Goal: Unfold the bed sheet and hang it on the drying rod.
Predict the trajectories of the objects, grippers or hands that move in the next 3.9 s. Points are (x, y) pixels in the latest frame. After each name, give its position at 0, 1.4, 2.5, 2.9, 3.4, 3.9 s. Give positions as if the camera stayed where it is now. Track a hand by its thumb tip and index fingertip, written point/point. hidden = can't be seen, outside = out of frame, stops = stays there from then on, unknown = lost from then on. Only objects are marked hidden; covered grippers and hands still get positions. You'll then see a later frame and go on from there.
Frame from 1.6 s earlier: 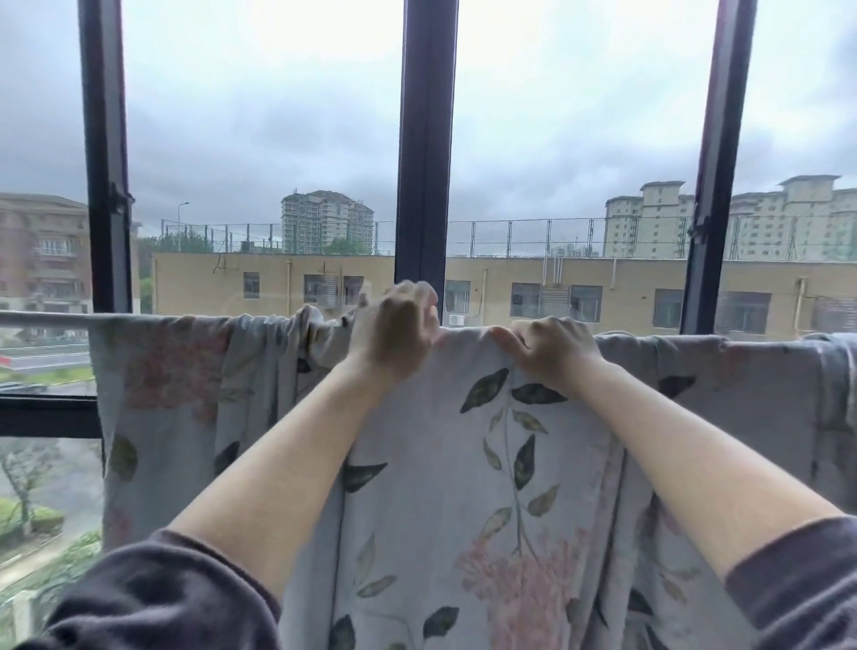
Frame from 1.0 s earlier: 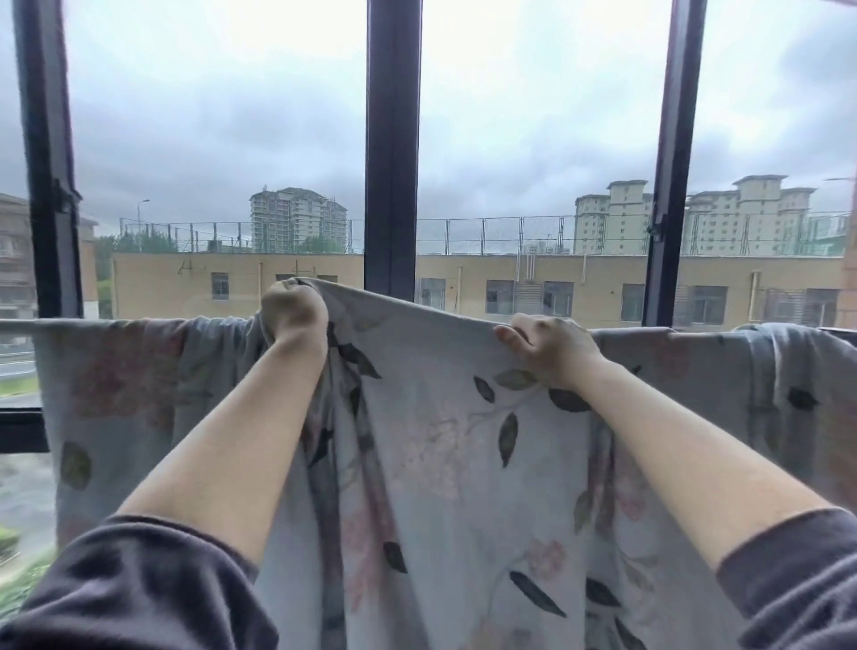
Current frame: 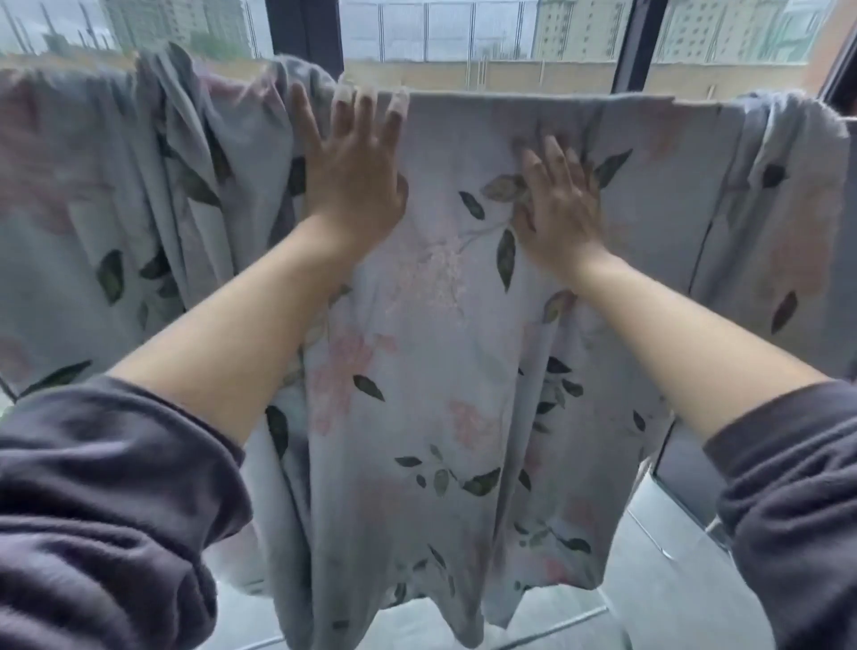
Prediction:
floral bed sheet: (422, 328) (535, 233) (569, 264) (547, 308) (552, 288) (523, 191)
left hand: (389, 168)/(390, 91) outside (536, 176)/(502, 179) (526, 239)/(517, 259) (528, 99)/(531, 124) outside
right hand: (522, 207)/(524, 151) outside/(603, 0) (623, 161)/(632, 168) (595, 237)/(591, 254) (607, 200)/(595, 206) outside

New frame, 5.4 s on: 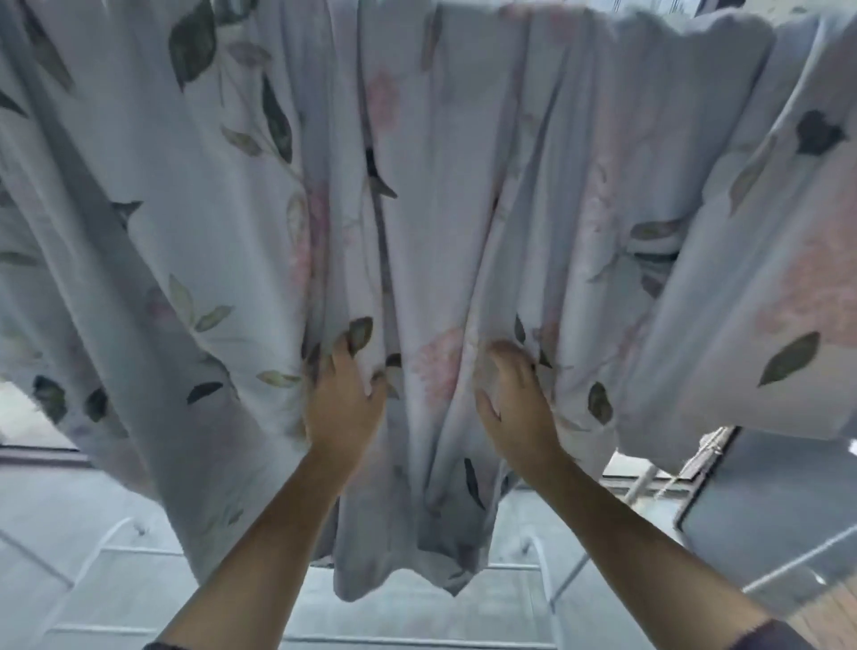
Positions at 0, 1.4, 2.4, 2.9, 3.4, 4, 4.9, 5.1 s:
floral bed sheet: (415, 268) (333, 299) (538, 271) (676, 191) (622, 222) (652, 235) (645, 206) (617, 235)
left hand: (380, 368)/(345, 338) (296, 434)/(312, 426) (828, 149)/(815, 128) outside outside/(742, 26) outside outside outside/(716, 33)
right hand: (480, 388)/(486, 356) (457, 464)/(479, 427) (841, 208)/(843, 203) outside (850, 45)/(824, 69) outside outside (807, 19)/(794, 34)

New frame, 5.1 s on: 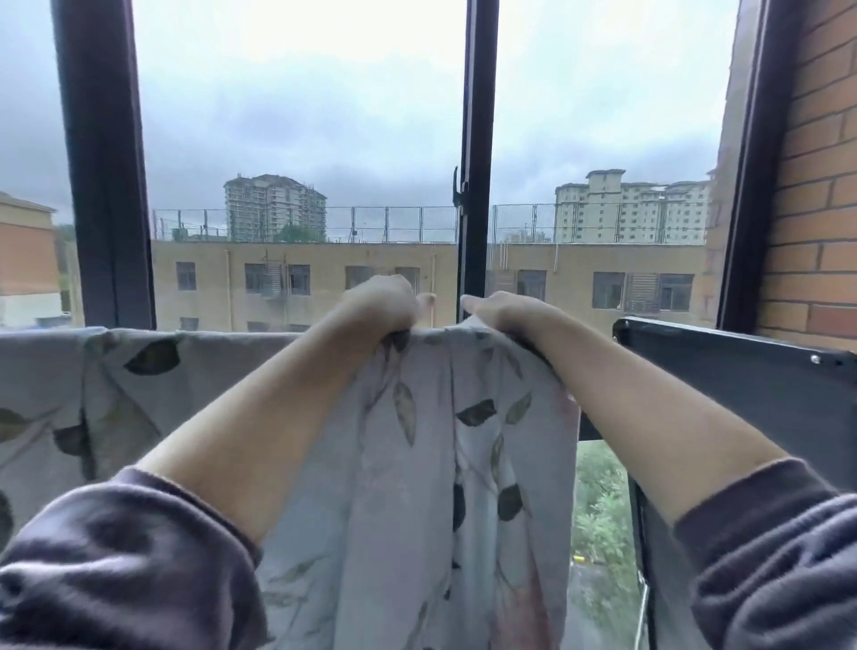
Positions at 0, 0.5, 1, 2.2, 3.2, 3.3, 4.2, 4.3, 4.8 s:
floral bed sheet: (355, 496) (211, 633) (208, 565) (208, 565) (172, 624) (166, 629) (40, 643) (40, 643) outside
left hand: (431, 297)/(400, 317) (422, 567)/(421, 500) outside outside outside outside outside outside outside
right hand: (464, 306)/(474, 309) (497, 541)/(505, 472) outside outside outside outside outside outside outside

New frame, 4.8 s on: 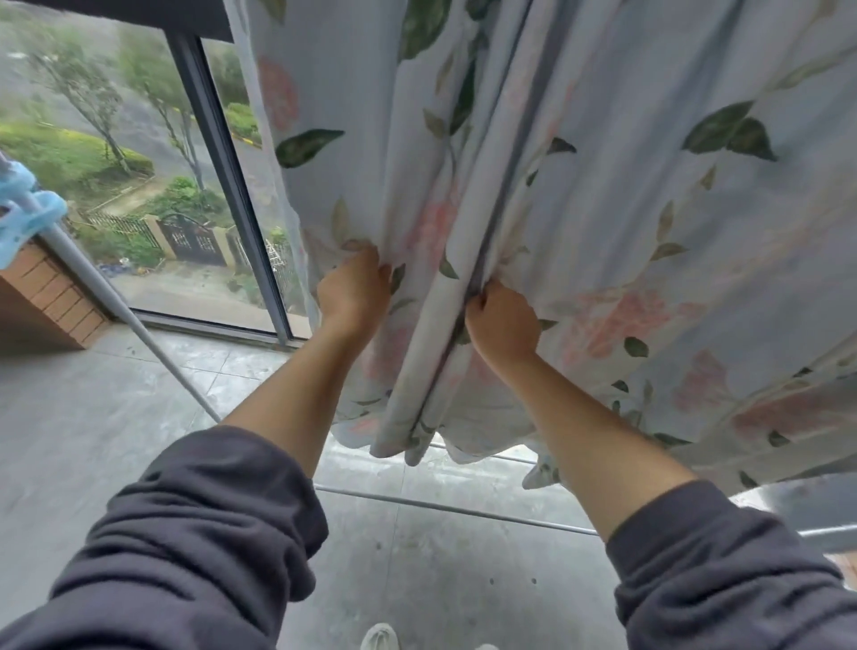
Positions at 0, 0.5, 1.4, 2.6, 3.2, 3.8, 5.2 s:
floral bed sheet: (549, 214) (502, 238) (566, 227) (648, 250) (594, 201) (594, 201) (419, 80)
left hand: (379, 259)/(360, 252) (354, 356)/(336, 355) (556, 334)/(525, 331) (627, 367)/(596, 377) (502, 391)/(493, 406) (204, 35)/(220, 64) outside
right hand: (482, 292)/(484, 301) (517, 361)/(518, 373) (668, 386)/(696, 395) (718, 410)/(721, 419) (552, 385)/(545, 404) outside outside

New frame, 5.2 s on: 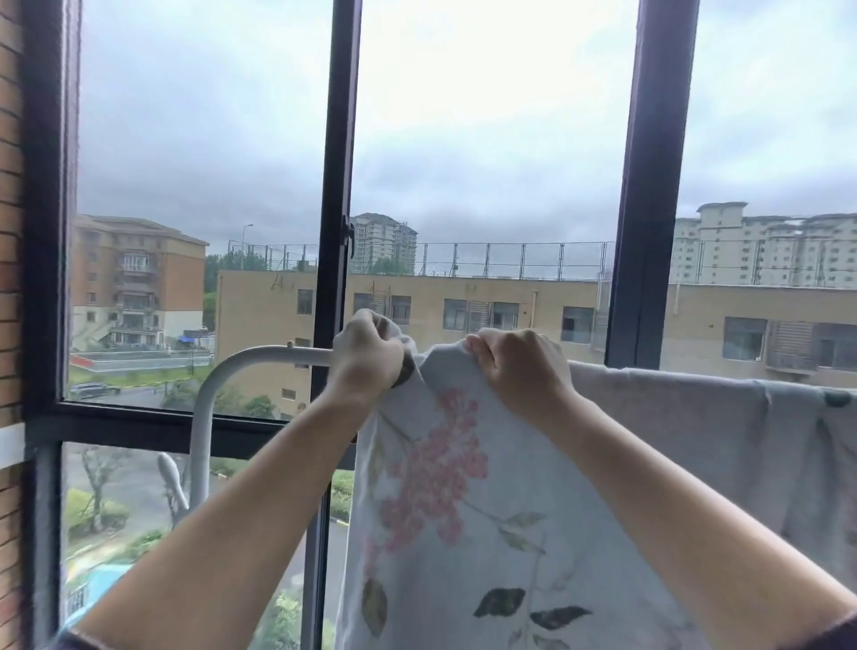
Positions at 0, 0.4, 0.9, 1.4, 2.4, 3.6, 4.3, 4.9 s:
floral bed sheet: (562, 516) (539, 521) (545, 518) (557, 527) (562, 530) (564, 531) (572, 534) (550, 537)
left hand: (394, 331)/(390, 328) (368, 343)/(392, 339) (348, 329)/(341, 339) (396, 342)/(399, 355) (390, 340)/(387, 355) (353, 317)/(361, 328) (431, 352)/(414, 352) (343, 368)/(328, 372)
right hand: (471, 330)/(478, 348) (432, 320)/(449, 354) (428, 347)/(456, 374) (482, 338)/(495, 364) (448, 329)/(461, 360) (490, 344)/(507, 379) (462, 319)/(464, 344) (459, 336)/(469, 366)

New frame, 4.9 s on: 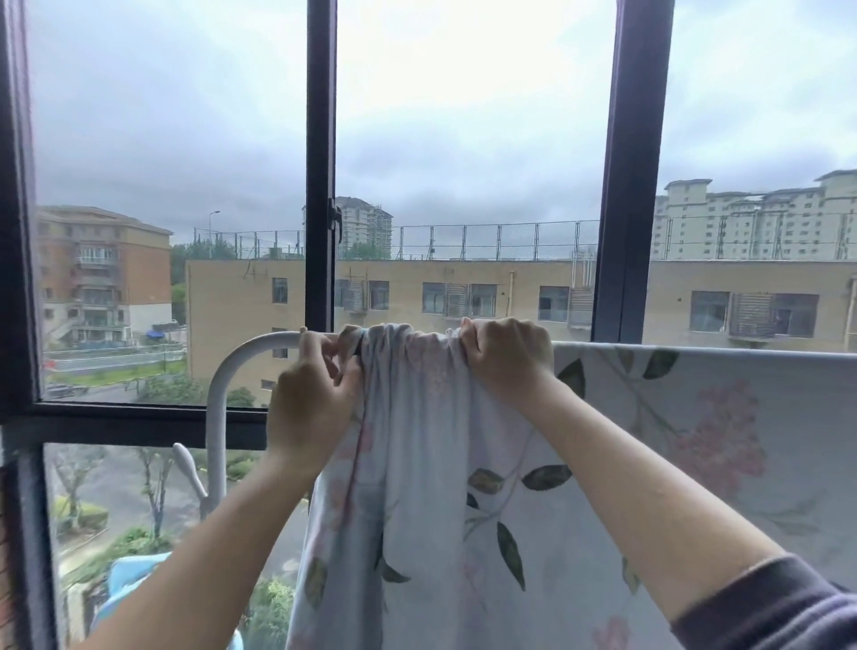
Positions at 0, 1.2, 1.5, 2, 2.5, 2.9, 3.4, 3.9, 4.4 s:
floral bed sheet: (549, 503) (429, 494) (414, 503) (372, 502) (351, 487) (350, 495) (377, 497) (390, 500) (386, 491)
left hand: (354, 350)/(339, 355) (172, 339)/(177, 353) (189, 363)/(188, 373) (116, 349)/(122, 369) (69, 309)/(58, 303) (59, 366)/(67, 361) (284, 328)/(291, 330) (261, 320)/(272, 327) (218, 334)/(238, 344)
right hand: (466, 314)/(474, 344) (393, 313)/(418, 339) (317, 316)/(348, 340) (303, 312)/(341, 343) (284, 311)/(319, 335) (272, 318)/(301, 336) (339, 318)/(357, 341) (358, 312)/(364, 324) (312, 310)/(316, 325)

